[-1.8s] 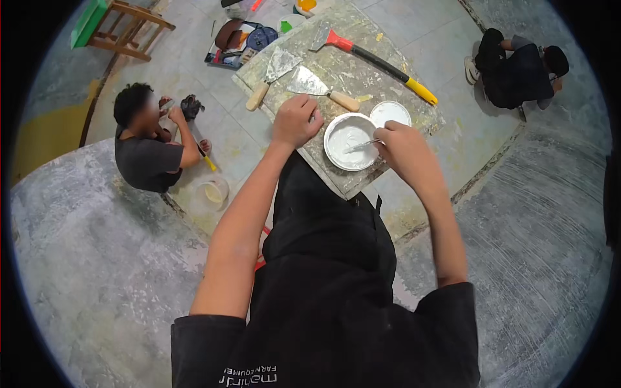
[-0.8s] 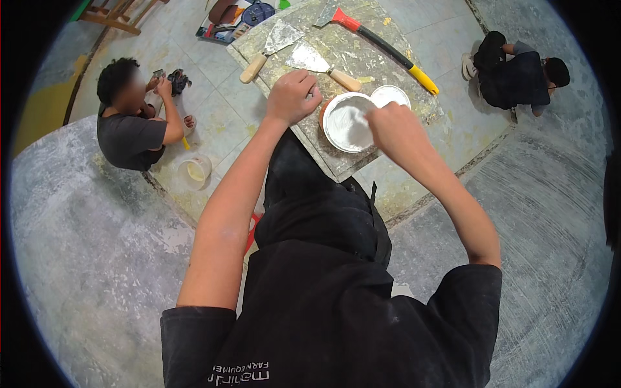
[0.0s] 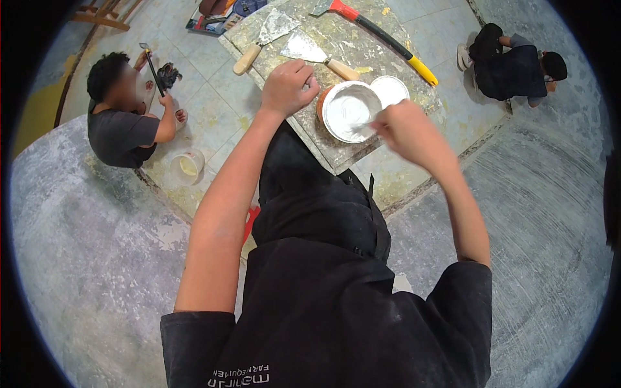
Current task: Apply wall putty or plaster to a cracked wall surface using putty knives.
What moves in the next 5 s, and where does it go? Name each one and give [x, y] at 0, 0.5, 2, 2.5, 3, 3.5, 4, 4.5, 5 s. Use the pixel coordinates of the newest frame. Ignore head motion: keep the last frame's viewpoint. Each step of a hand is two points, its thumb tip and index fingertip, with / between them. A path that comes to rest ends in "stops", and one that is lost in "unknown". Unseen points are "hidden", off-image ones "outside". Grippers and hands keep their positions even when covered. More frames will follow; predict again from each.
thin metal stirring tool: [367, 126] [364, 128] [380, 132] [367, 125] [354, 114] [372, 136] [377, 117] [385, 125] [395, 129]
wood-handled putty knife: [260, 44] [260, 44] [255, 44] [252, 70] [243, 80] [263, 82] [314, 94] [323, 114] [316, 111]
left hand: [312, 79]/[306, 78] [312, 78]/[306, 79] [252, 65]/[239, 53] [239, 93]/[253, 88] [219, 94]/[240, 96] [246, 85]/[257, 99] [302, 101]/[309, 113] [315, 122]/[319, 136] [306, 117]/[315, 131]
right hand: [383, 129]/[383, 128] [375, 126]/[377, 131] [401, 140]/[400, 133] [387, 138]/[386, 135] [363, 115]/[372, 120] [392, 155]/[383, 164] [388, 144]/[381, 147] [392, 145]/[382, 144] [397, 143]/[395, 142]

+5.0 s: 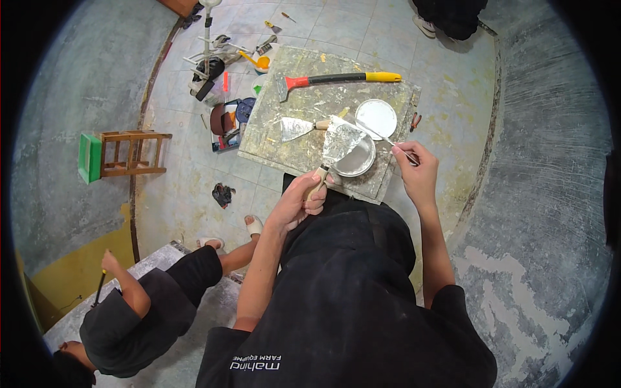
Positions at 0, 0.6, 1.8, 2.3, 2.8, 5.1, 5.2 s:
thin metal stirring tool: [386, 140] [372, 155] [367, 164] [364, 164] [366, 153] [362, 146] [362, 147]
wood-handled putty knife: [325, 167] [317, 175] [321, 171] [318, 169] [296, 165] [320, 165] [320, 165]
left hand: [317, 176]/[330, 181] [311, 185]/[321, 192] [315, 179]/[325, 187] [312, 178]/[323, 185] [293, 175]/[305, 180] [313, 175]/[327, 181] [313, 175]/[327, 181]
right hand: [394, 149]/[395, 149] [388, 164]/[389, 163] [375, 172]/[381, 169] [375, 171]/[380, 170] [376, 152]/[379, 149] [380, 152]/[383, 152] [379, 154]/[383, 153]

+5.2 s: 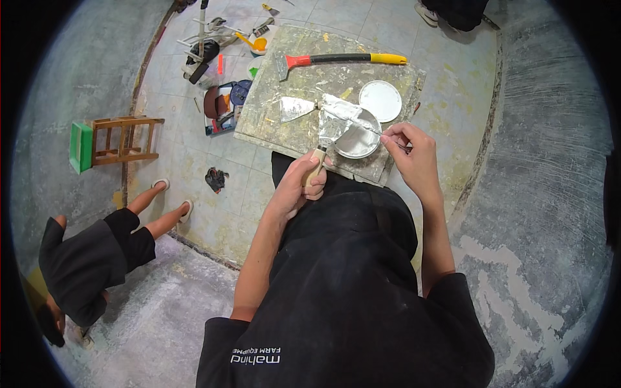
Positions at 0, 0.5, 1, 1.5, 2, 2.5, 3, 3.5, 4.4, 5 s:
thin metal stirring tool: [369, 129] [369, 131] [367, 134] [367, 138] [370, 138] [372, 134] [360, 132] [359, 134] [370, 138] [355, 129]
right hand: [387, 137]/[390, 136] [385, 138]/[383, 144] [382, 138]/[383, 144] [379, 143]/[380, 148] [379, 139]/[379, 144] [384, 137]/[386, 142] [384, 134]/[386, 144] [380, 140]/[381, 147] [389, 146]/[405, 151] [379, 139]/[383, 153]

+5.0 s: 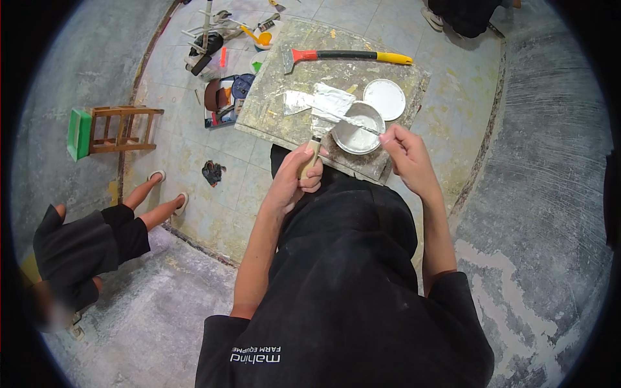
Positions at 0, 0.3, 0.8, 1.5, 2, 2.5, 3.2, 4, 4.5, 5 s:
thin metal stirring tool: [359, 124] [348, 129] [335, 126] [344, 128] [384, 132] [375, 132] [379, 117] [371, 118] [371, 122] [370, 125]
wood-handled putty knife: [316, 138] [322, 139] [325, 138] [300, 129] [276, 128] [293, 131] [317, 135] stops
left hand: [310, 149]/[325, 154] [316, 149]/[330, 155] [318, 148]/[334, 153] [294, 140]/[307, 147] [273, 139]/[287, 139] [288, 142]/[302, 145] [309, 144]/[324, 149] stops
right hand: [383, 135]/[386, 150] [373, 137]/[381, 158] [353, 131]/[363, 150] [364, 140]/[374, 147] [398, 135]/[408, 145] [387, 131]/[401, 142] [400, 123]/[398, 133] [394, 128]/[396, 130] [389, 136]/[391, 131] [386, 134]/[387, 145]

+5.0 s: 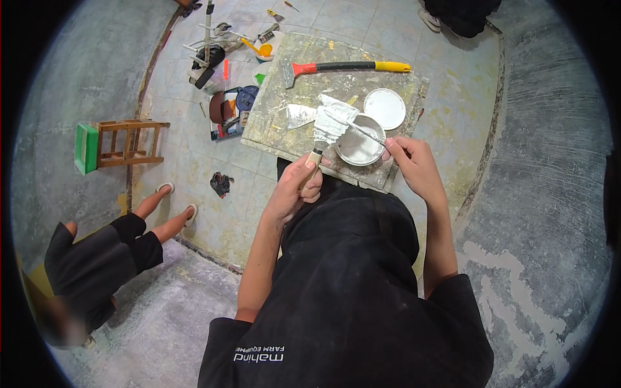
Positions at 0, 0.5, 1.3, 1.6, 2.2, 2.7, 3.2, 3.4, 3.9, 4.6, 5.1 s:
thin metal stirring tool: [371, 137] [375, 136] [370, 140] [369, 142] [379, 135] [388, 146] [373, 147] [372, 149] [377, 150] [374, 150] [385, 142]
wood-handled putty knife: [320, 150] [321, 152] [320, 154] [314, 152] [304, 148] [266, 151] [269, 147] [272, 146] stops
wood-handled putty knife: [313, 114] [313, 114] [313, 114] [313, 114] [313, 114] [313, 114] [313, 114] [313, 114] [313, 114] [313, 85] [284, 133]
right hand: [386, 145]/[388, 155] [388, 147]/[398, 152] [388, 149]/[388, 146] [387, 152]/[393, 152] [396, 150]/[408, 153] [408, 153]/[411, 149] [384, 145]/[391, 147] [384, 143]/[392, 152] [394, 147]/[394, 157] [386, 146]/[390, 154] [410, 142]/[408, 153]

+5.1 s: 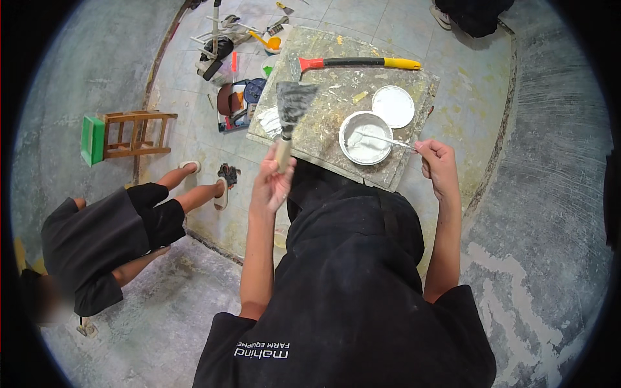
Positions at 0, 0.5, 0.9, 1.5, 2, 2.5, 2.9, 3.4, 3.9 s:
thin metal stirring tool: [392, 142] [386, 137] [370, 135] [373, 134] [371, 132] [374, 131] [372, 132] [376, 134] [372, 127]
wood-handled putty knife: [287, 132] [307, 143] [325, 142] [327, 145] [324, 144] [324, 146] [319, 149] stops
left hand: [270, 160]/[276, 145] [293, 161]/[301, 146] [305, 157]/[304, 146] [307, 159]/[304, 148] [304, 159]/[303, 147] [304, 158]/[302, 148] [302, 161]/[300, 149] stops
right hand: [418, 143]/[415, 154] [416, 142]/[411, 149] [387, 142]/[390, 142] [394, 139]/[394, 155] [392, 146]/[400, 144] [395, 140]/[402, 151] [391, 140]/[398, 146] [393, 146]/[400, 144] [395, 139]/[397, 142]

